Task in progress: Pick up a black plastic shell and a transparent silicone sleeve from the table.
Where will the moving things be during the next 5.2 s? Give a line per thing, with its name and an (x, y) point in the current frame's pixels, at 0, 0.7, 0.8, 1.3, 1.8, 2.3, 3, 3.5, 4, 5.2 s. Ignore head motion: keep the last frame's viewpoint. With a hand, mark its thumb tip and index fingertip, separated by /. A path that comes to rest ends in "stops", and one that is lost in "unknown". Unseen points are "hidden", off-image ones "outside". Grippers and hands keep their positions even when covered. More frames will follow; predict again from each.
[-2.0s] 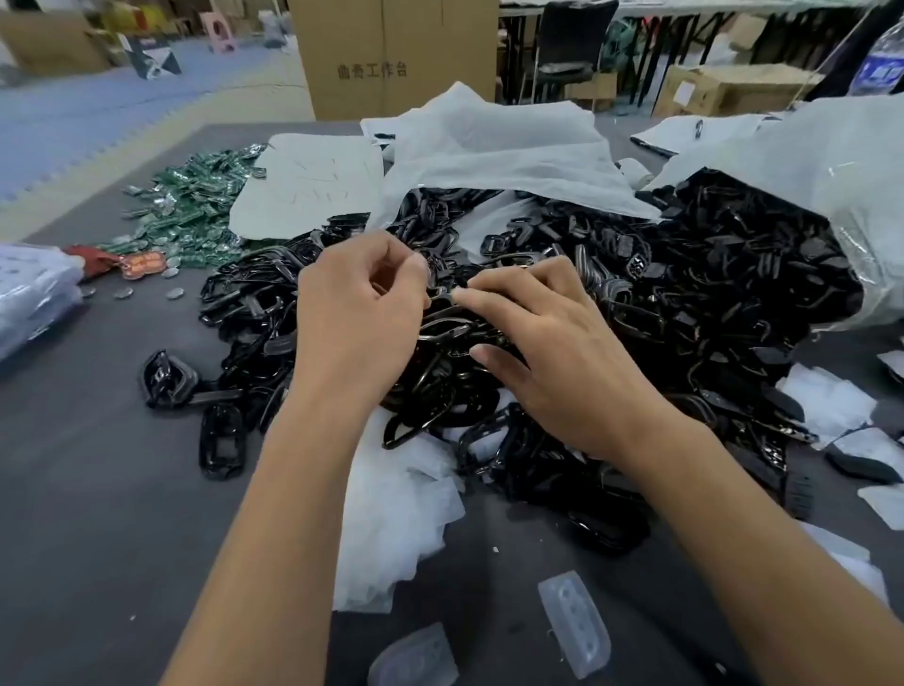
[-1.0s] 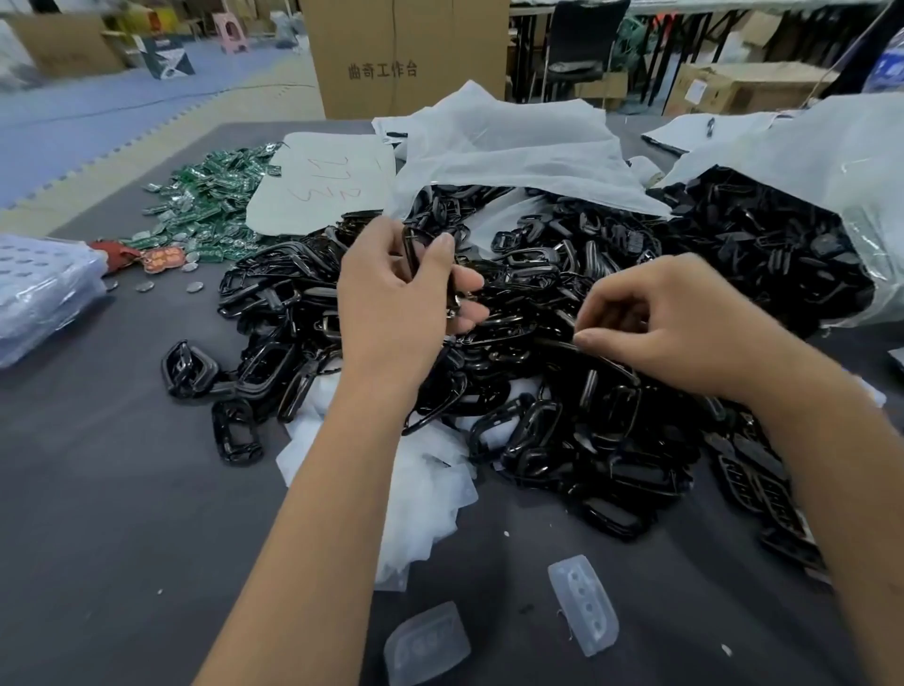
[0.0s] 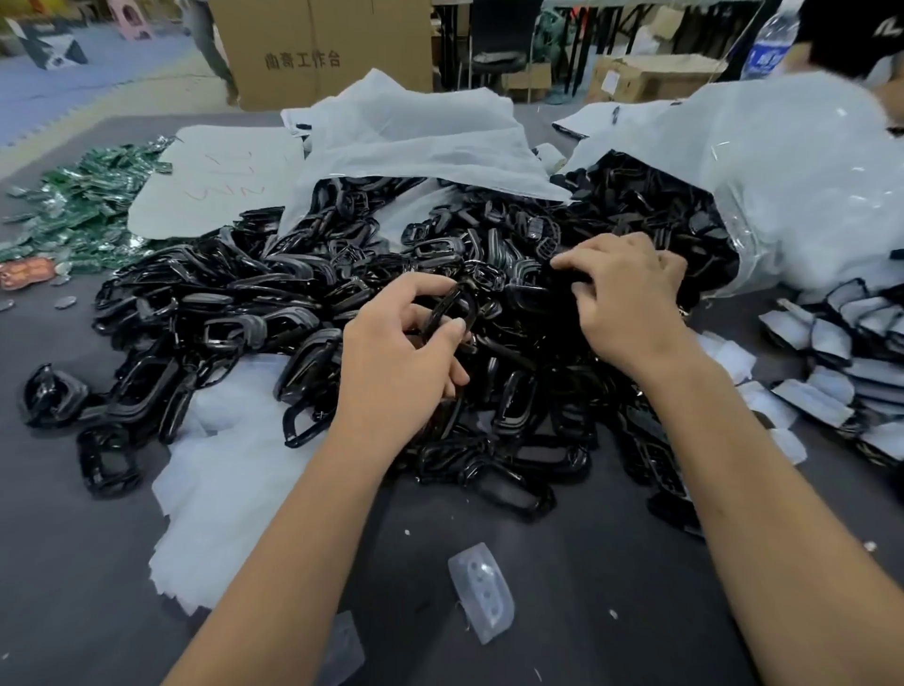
black plastic shell frame: (448, 311) (437, 306) (432, 305) (414, 307) (424, 309) (415, 304) (425, 307) (421, 309) (429, 295) (342, 280)
black plastic button insert: hidden (592, 256) (592, 253) (453, 315) (443, 313) (437, 307) (430, 307) (425, 309) (432, 295) (346, 280)
left hand: (451, 321)/(457, 289) (435, 319)/(439, 289) (430, 315)/(428, 291) (412, 317)/(423, 283) (413, 312)/(428, 282) (414, 306)/(414, 287) (393, 302)/(426, 296) (391, 298)/(429, 292) (398, 292)/(426, 285) (337, 297)/(323, 285)
right hand: (579, 283)/(550, 261) (584, 263)/(590, 249) (580, 252)/(587, 244) (454, 329)/(446, 304) (441, 325)/(468, 287) (440, 340)/(453, 297) (443, 286)/(452, 303) (435, 289)/(473, 293) (443, 288)/(448, 275) (340, 513)/(313, 456)

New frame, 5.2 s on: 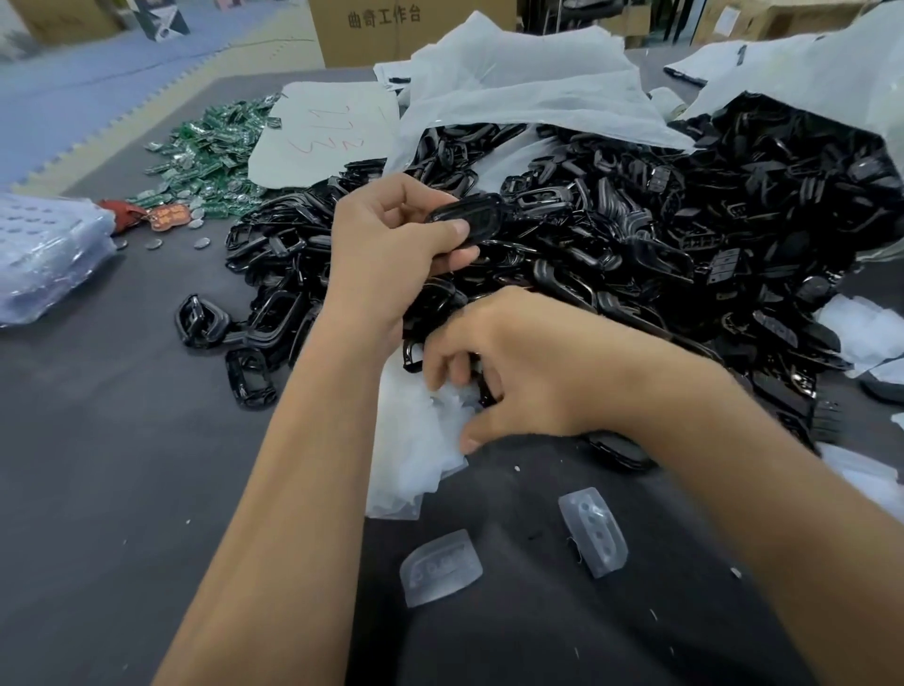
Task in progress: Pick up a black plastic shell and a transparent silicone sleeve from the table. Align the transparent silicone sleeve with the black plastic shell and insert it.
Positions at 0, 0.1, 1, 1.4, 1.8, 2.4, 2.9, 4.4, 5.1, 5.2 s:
black plastic shell frame: (466, 219) (460, 217) (503, 226) (503, 233) (500, 233) (509, 238) (517, 239) (529, 243) stops
black plastic button insert: (470, 219) (466, 217) (507, 226) (507, 233) (505, 233) (514, 238) (522, 239) hidden hidden hidden
transparent silicone sleeve: hidden hidden (558, 278) (560, 304) (571, 295) (580, 224) (594, 219) (542, 241) stops
left hand: (458, 237)/(450, 223) (453, 236)/(444, 221) (499, 241)/(494, 228) (500, 247)/(495, 235) (496, 247)/(492, 236) (504, 252)/(500, 240) (512, 251)/(510, 235) (516, 272)/(540, 219) (523, 261)/(542, 226) (527, 258)/(541, 226)
right hand: (457, 442)/(432, 387) (461, 419)/(450, 405) (585, 264)/(594, 284) (570, 285)/(576, 278) (548, 310)/(563, 298) (582, 245)/(585, 230) (599, 207)/(616, 202) (554, 226)/(571, 225) stops

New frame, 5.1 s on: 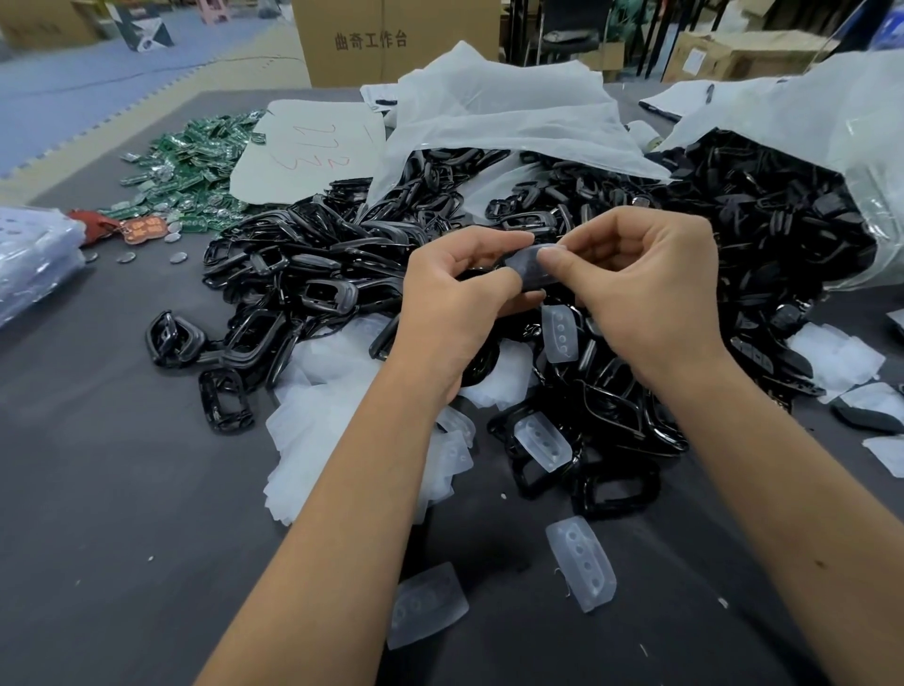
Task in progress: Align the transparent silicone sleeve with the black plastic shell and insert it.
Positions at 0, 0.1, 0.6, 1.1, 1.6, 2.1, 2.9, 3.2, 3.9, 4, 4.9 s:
black plastic shell frame: (520, 267) (520, 266) (515, 270) (517, 274) (521, 271) (521, 267) (528, 268) (527, 267) (523, 272) (527, 272) (527, 245)
left hand: (510, 285)/(528, 252) (513, 283)/(528, 251) (517, 274)/(530, 252) (520, 280)/(527, 258) (521, 273)/(530, 254) (511, 274)/(522, 252) (523, 274)/(526, 252) (530, 279)/(527, 256) (516, 283)/(521, 260) (503, 273)/(513, 255) (505, 239)/(524, 251)
right hand: (540, 246)/(559, 248) (539, 247)/(560, 249) (537, 255)/(560, 253) (533, 264)/(556, 260) (536, 253)/(565, 260) (541, 264)/(566, 251) (543, 265)/(545, 263) (544, 262)/(552, 253) (545, 267)/(532, 262) (534, 289)/(523, 262) (565, 261)/(548, 233)

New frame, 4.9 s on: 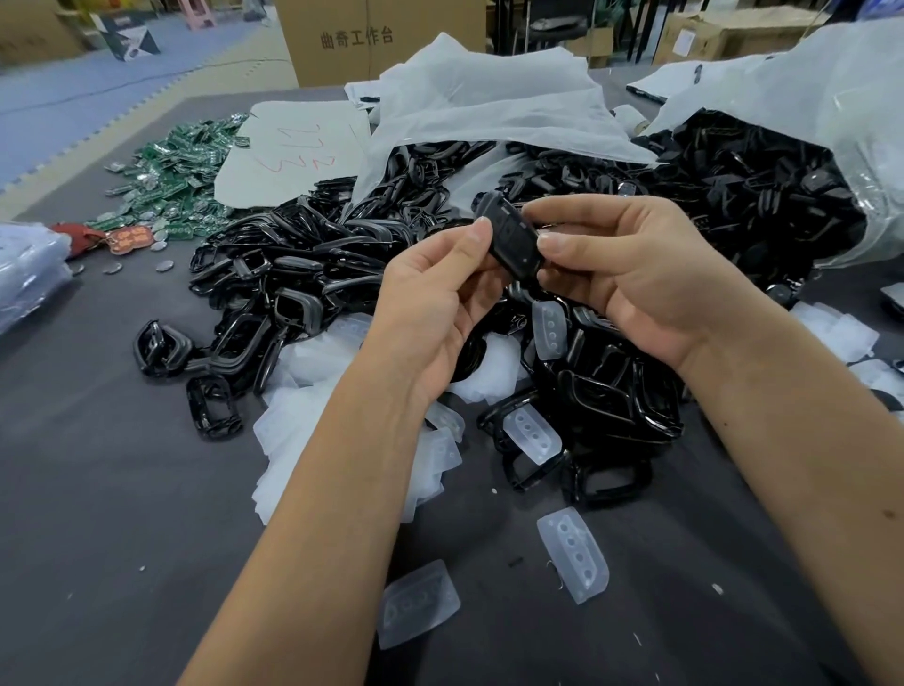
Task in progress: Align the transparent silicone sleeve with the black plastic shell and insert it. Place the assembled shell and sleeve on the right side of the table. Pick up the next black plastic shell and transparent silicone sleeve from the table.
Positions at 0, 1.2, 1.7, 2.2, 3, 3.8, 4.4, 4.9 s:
black plastic shell frame: (508, 236) (518, 255) (507, 259) (524, 270) (530, 275) (849, 286) hidden hidden
transparent silicone sleeve: hidden (510, 257) (513, 257) (530, 276) (536, 275) (854, 283) hidden hidden
left hand: (486, 231)/(506, 243) (499, 231)/(507, 258) (495, 256)/(492, 267) (516, 269)/(506, 277) (515, 269)/(504, 283) (800, 280)/(808, 241) (726, 302)/(756, 293) (504, 297)/(517, 269)
right hand: (547, 251)/(529, 223) (539, 251)/(514, 238) (537, 230)/(521, 219) (536, 252)/(559, 254) (529, 305)/(537, 261) (828, 305)/(869, 275) (839, 309)/(844, 290) (644, 297)/(611, 243)

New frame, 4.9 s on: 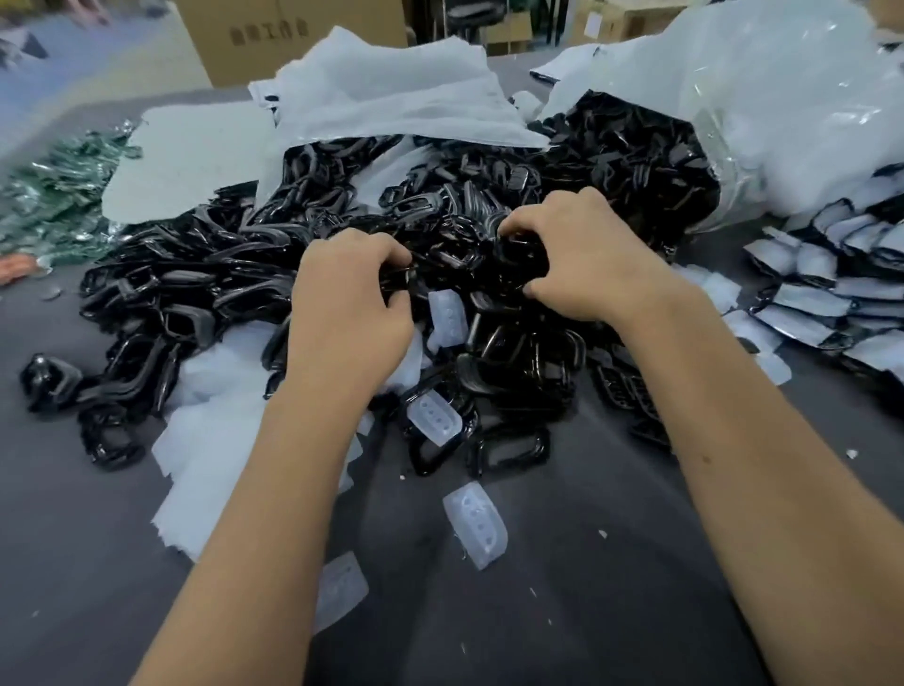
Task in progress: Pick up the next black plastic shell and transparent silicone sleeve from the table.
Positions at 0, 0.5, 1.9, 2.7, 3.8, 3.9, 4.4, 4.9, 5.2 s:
black plastic shell frame: hidden (399, 272) (391, 245) (403, 247) (417, 247) (418, 247) (416, 244) (417, 238) (417, 248)
black plastic button insert: hidden hidden (470, 227) (465, 209) (425, 245) (423, 245) (422, 243) (422, 237) (419, 248)
left hand: (395, 290)/(406, 261) (399, 287)/(407, 257) (371, 242)/(379, 229) (370, 247)/(365, 244) (397, 264)/(405, 244) (397, 260)/(403, 243) (406, 251)/(397, 245) (409, 248)/(401, 241) (419, 261)/(401, 249)
right hand: (532, 275)/(497, 227) (522, 232)/(524, 227) (469, 251)/(448, 209) (478, 224)/(464, 222) (441, 220)/(451, 240) (439, 223)/(450, 244) (457, 208)/(457, 231) (456, 197)/(442, 244) (429, 239)/(436, 252)

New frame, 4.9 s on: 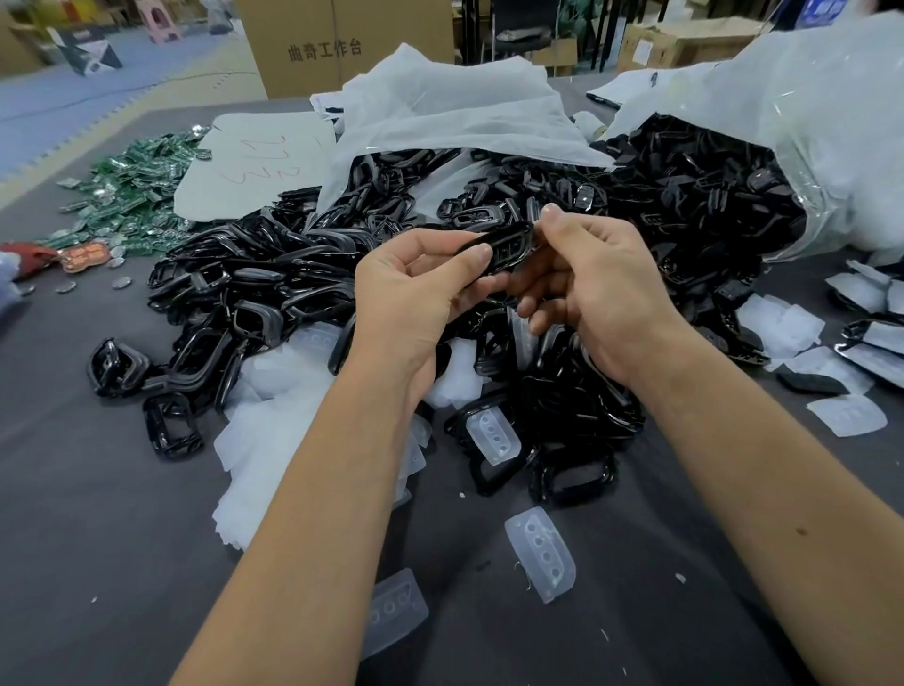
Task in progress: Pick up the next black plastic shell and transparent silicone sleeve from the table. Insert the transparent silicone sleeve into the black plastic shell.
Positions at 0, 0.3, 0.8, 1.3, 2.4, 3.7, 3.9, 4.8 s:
black plastic shell frame: (497, 249) (495, 259) (439, 235) (393, 225) (419, 231) (482, 286) (473, 283) (514, 289)
black plastic button insert: (503, 249) (498, 259) (445, 235) (398, 224) (424, 229) (483, 283) (474, 280) (519, 289)
transparent silicone sleeve: hidden hidden hidden hidden (449, 394) (538, 279) (541, 270) (553, 241)
left hand: (488, 259)/(482, 251) (497, 272)/(481, 259) (439, 247)/(416, 236) (396, 236)/(368, 228) (421, 236)/(397, 228) (475, 287)/(463, 291) (466, 283)/(453, 289) (511, 300)/(492, 281)
right hand: (540, 210)/(523, 257) (507, 251)/(514, 265) (478, 279)/(496, 286) (408, 453)/(405, 414) (475, 394)/(466, 373) (550, 267)/(560, 271) (561, 257)/(576, 253) (563, 240)/(568, 237)

